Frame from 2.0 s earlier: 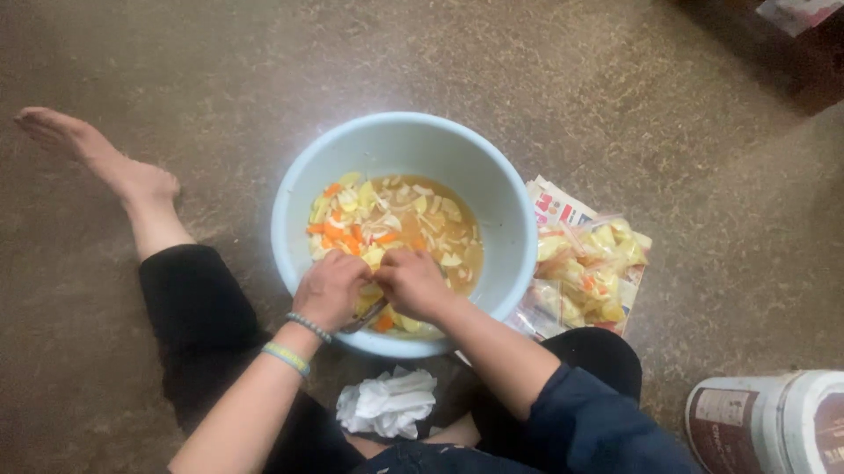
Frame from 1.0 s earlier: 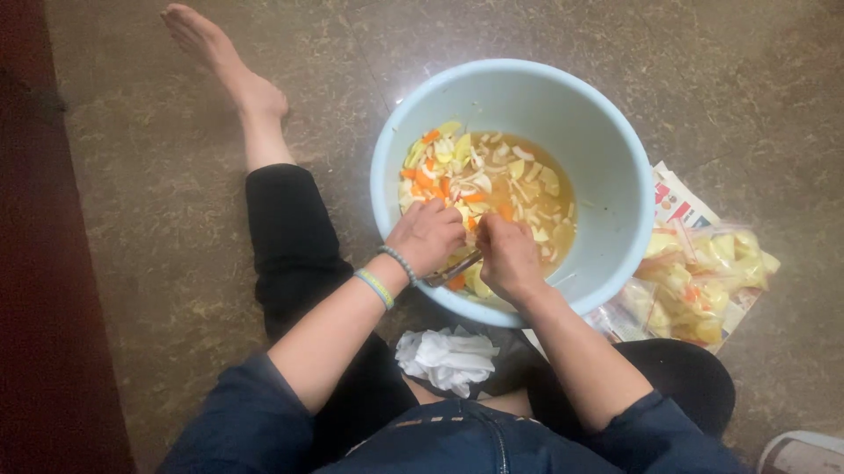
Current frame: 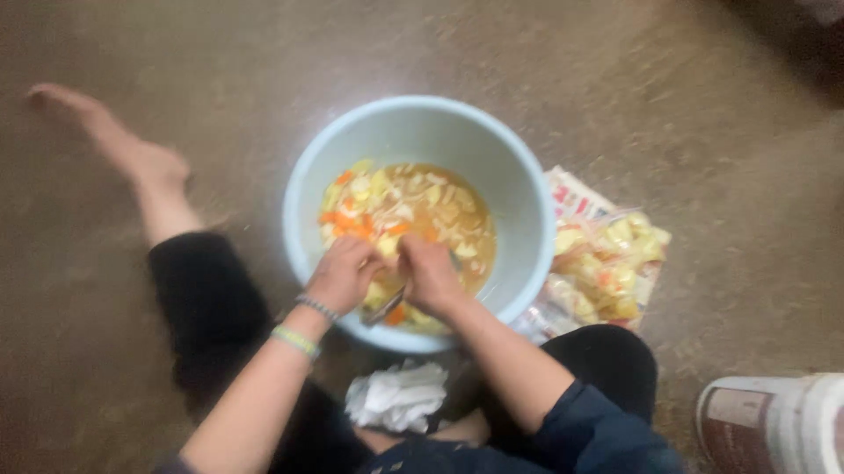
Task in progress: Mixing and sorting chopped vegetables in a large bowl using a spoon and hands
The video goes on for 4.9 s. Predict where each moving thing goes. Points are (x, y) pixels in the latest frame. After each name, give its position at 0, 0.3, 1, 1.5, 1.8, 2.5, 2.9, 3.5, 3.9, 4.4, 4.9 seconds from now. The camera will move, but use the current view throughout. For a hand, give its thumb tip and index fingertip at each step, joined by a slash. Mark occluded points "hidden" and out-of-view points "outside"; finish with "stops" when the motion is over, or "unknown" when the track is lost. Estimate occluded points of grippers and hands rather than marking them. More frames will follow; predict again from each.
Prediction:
small clear zip bag: (386, 279) (384, 279) (387, 282) (391, 271) (399, 284) (416, 345) (470, 325) (603, 253) stops
left hand: (381, 268)/(375, 266) (385, 271)/(381, 269) (388, 255)/(390, 270) (353, 240)/(362, 253) (363, 252)/(375, 267) (396, 305)/(395, 325) (390, 290)/(395, 306) (352, 325)/(358, 326) (388, 338)/(392, 338) (429, 370)/(430, 371) (477, 459)/(458, 362)
right hand: (403, 268)/(400, 256) (399, 267)/(389, 255) (398, 275)/(398, 245) (430, 280)/(432, 255) (441, 286)/(442, 268) (444, 354)/(442, 332) (504, 317)/(508, 299) (606, 273)/(606, 265) (564, 293)/(565, 282) (574, 306)/(570, 295) (485, 438)/(478, 437)

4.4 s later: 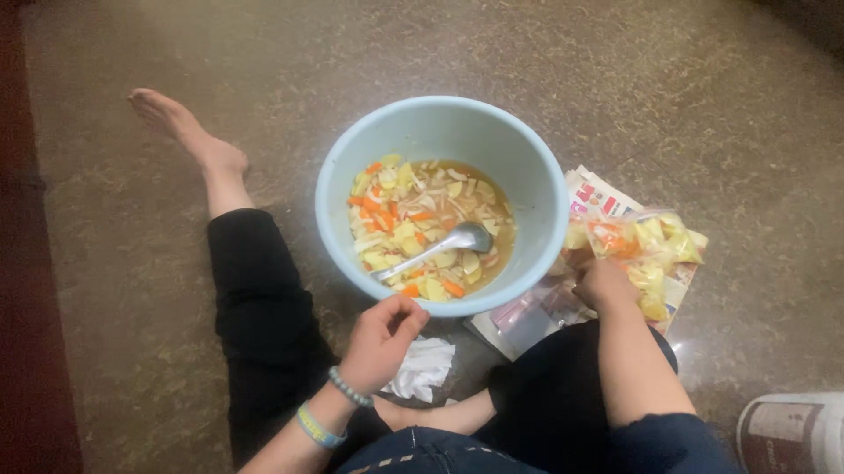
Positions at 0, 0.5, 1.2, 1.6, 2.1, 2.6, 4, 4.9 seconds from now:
small clear zip bag: hidden (452, 402) (387, 331) (382, 309) (379, 308) (368, 301) (362, 297) (395, 273)
left hand: (423, 320)/(424, 322) (458, 395)/(446, 307) (402, 327)/(403, 319) (391, 319)/(393, 320) (385, 315)/(389, 315) (373, 316)/(378, 317) (382, 303)/(391, 303) (385, 317)/(382, 290)
right hand: (582, 294)/(579, 284) (467, 379)/(460, 377) (409, 341)/(397, 318) (398, 333)/(397, 320) (400, 323)/(395, 319) (384, 327)/(382, 316) (382, 296)/(379, 285) (426, 277)/(420, 259)

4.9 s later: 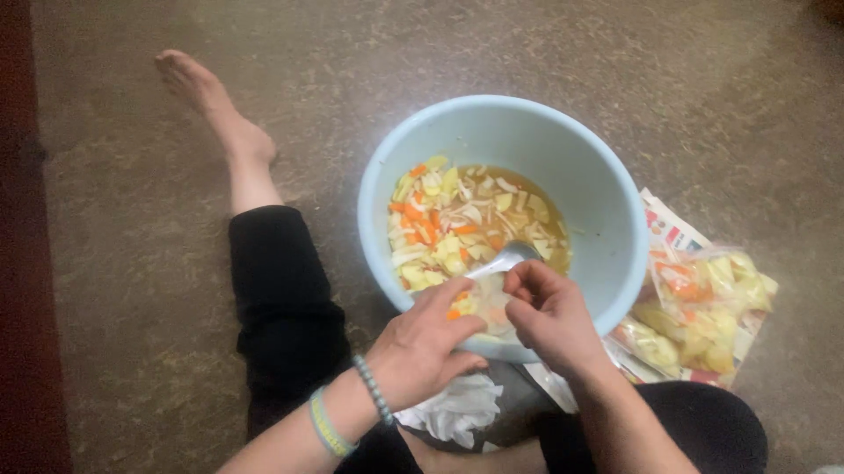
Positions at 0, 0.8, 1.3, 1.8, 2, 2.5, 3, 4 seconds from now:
metal serving spoon: (491, 267) (527, 222) (548, 155) (495, 183) (524, 192) (517, 192) (496, 209) (567, 199)
small clear zip bag: (485, 309) (392, 210) (409, 219) (418, 220) (416, 224) (428, 225) (426, 217) (414, 228)
left hand: (479, 366)/(476, 332) (406, 222)/(394, 225) (413, 241)/(405, 244) (422, 240)/(408, 242) (422, 238)/(409, 239) (421, 240)/(410, 241) (420, 240)/(408, 243) (407, 247)/(399, 251)
right hand: (515, 313)/(511, 293) (499, 243)/(491, 231) (566, 159)/(557, 150) (514, 174)/(516, 171) (558, 179)/(557, 183) (568, 176)/(557, 171) (528, 234)/(520, 228) (580, 196)/(575, 191)

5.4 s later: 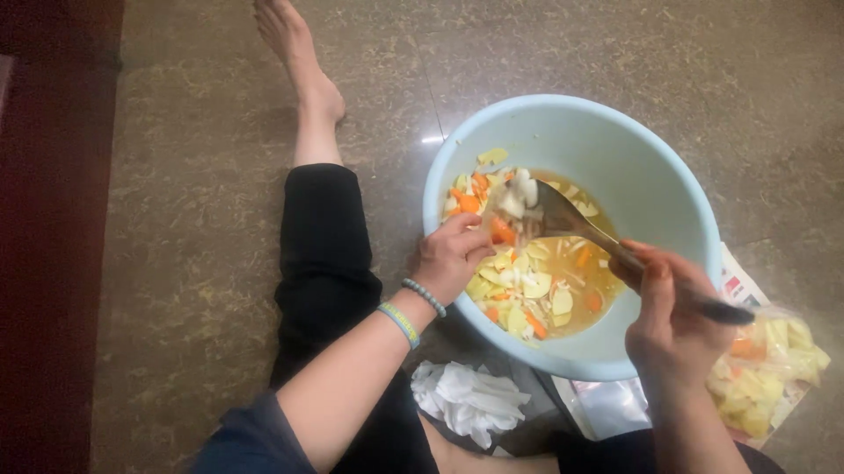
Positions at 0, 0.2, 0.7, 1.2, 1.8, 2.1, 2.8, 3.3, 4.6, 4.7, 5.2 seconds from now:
metal serving spoon: (613, 248) (598, 257) (596, 266) (554, 318) (557, 335) stops
small clear zip bag: (502, 230) (502, 230) (501, 236) (508, 252) (505, 250) (493, 256) (506, 249) (497, 252) (498, 256) stops
left hand: (486, 253)/(490, 244) (488, 253)/(491, 242) (487, 261)/(484, 264) (492, 258)/(496, 252) (502, 265)/(490, 264) (471, 247)/(483, 239) (499, 232)/(481, 230) (498, 233)/(490, 238) (497, 241)/(489, 242) stops
right hand: (651, 264)/(643, 252) (623, 283)/(621, 269) (628, 293)/(627, 276) (543, 367)/(539, 330) (514, 292)/(502, 260) (511, 278)/(509, 273) (522, 264)/(523, 265) (515, 280)/(497, 245) (520, 270)/(522, 264) (522, 272)/(530, 252) (514, 260)/(514, 247)

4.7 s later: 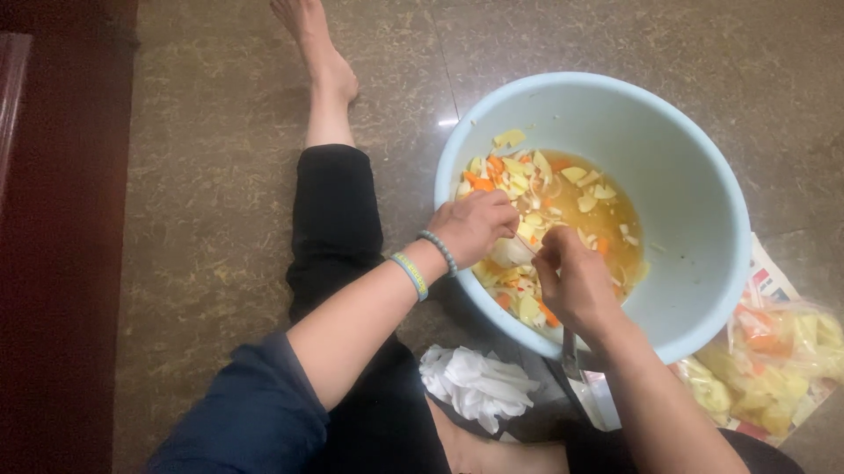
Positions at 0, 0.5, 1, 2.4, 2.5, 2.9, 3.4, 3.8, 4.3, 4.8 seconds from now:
small clear zip bag: (513, 249) (513, 253) (516, 256) (543, 267) (535, 266) (614, 268) (783, 327) (774, 306) stops
left hand: (514, 232)/(505, 233) (514, 235)/(505, 237) (515, 238)/(508, 240) (548, 260)/(532, 241) (544, 251)/(531, 244) (531, 227)/(522, 219) (533, 236)/(526, 237) (534, 239)/(524, 239) (534, 244)/(525, 243) (529, 246)/(520, 243)
right hand: (538, 267)/(547, 246) (530, 254)/(531, 240) (528, 253)/(530, 241) (580, 267)/(588, 261) (580, 265)/(591, 258) (710, 284)/(728, 272) (834, 345)/(836, 341) (685, 369)/(680, 364) (647, 344)/(657, 324) (662, 356)/(667, 350)

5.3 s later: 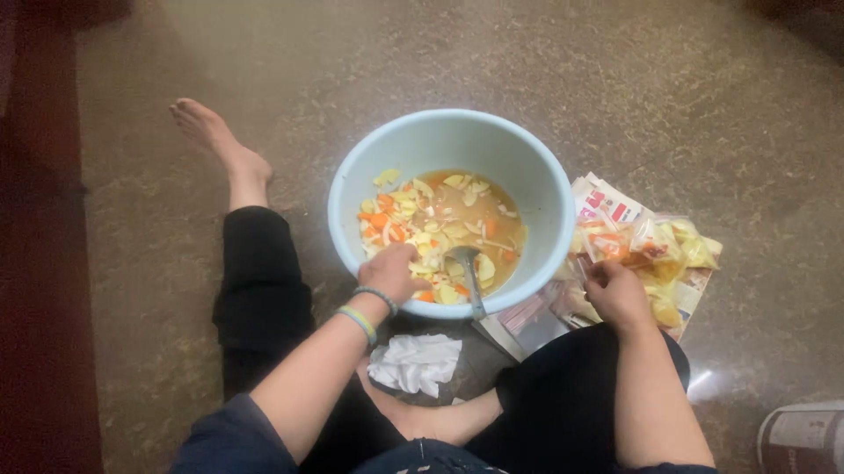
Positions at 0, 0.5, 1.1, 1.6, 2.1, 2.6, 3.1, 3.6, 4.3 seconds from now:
metal serving spoon: (471, 279) (471, 279) (471, 279) (471, 279) (471, 279) (471, 279) (471, 279) (471, 279) (444, 230)
small clear zip bag: (584, 273) (597, 249) (405, 172) (388, 186) (389, 200) (400, 209) (391, 171) (326, 146) (330, 170)
left hand: (429, 285)/(416, 262) (396, 305)/(405, 279) (412, 175)/(409, 177) (392, 189)/(390, 195) (380, 211)/(385, 228) (389, 212)/(382, 227) (367, 183)/(378, 187) (327, 156)/(321, 154) (330, 185)/(321, 186)
right hand: (585, 285)/(590, 278) (624, 242)/(627, 237) (405, 181)/(406, 174) (390, 195)/(399, 185) (394, 217)/(396, 190) (413, 215)/(410, 196) (410, 173)/(409, 158) (371, 234)/(363, 225) (432, 221)/(430, 223)

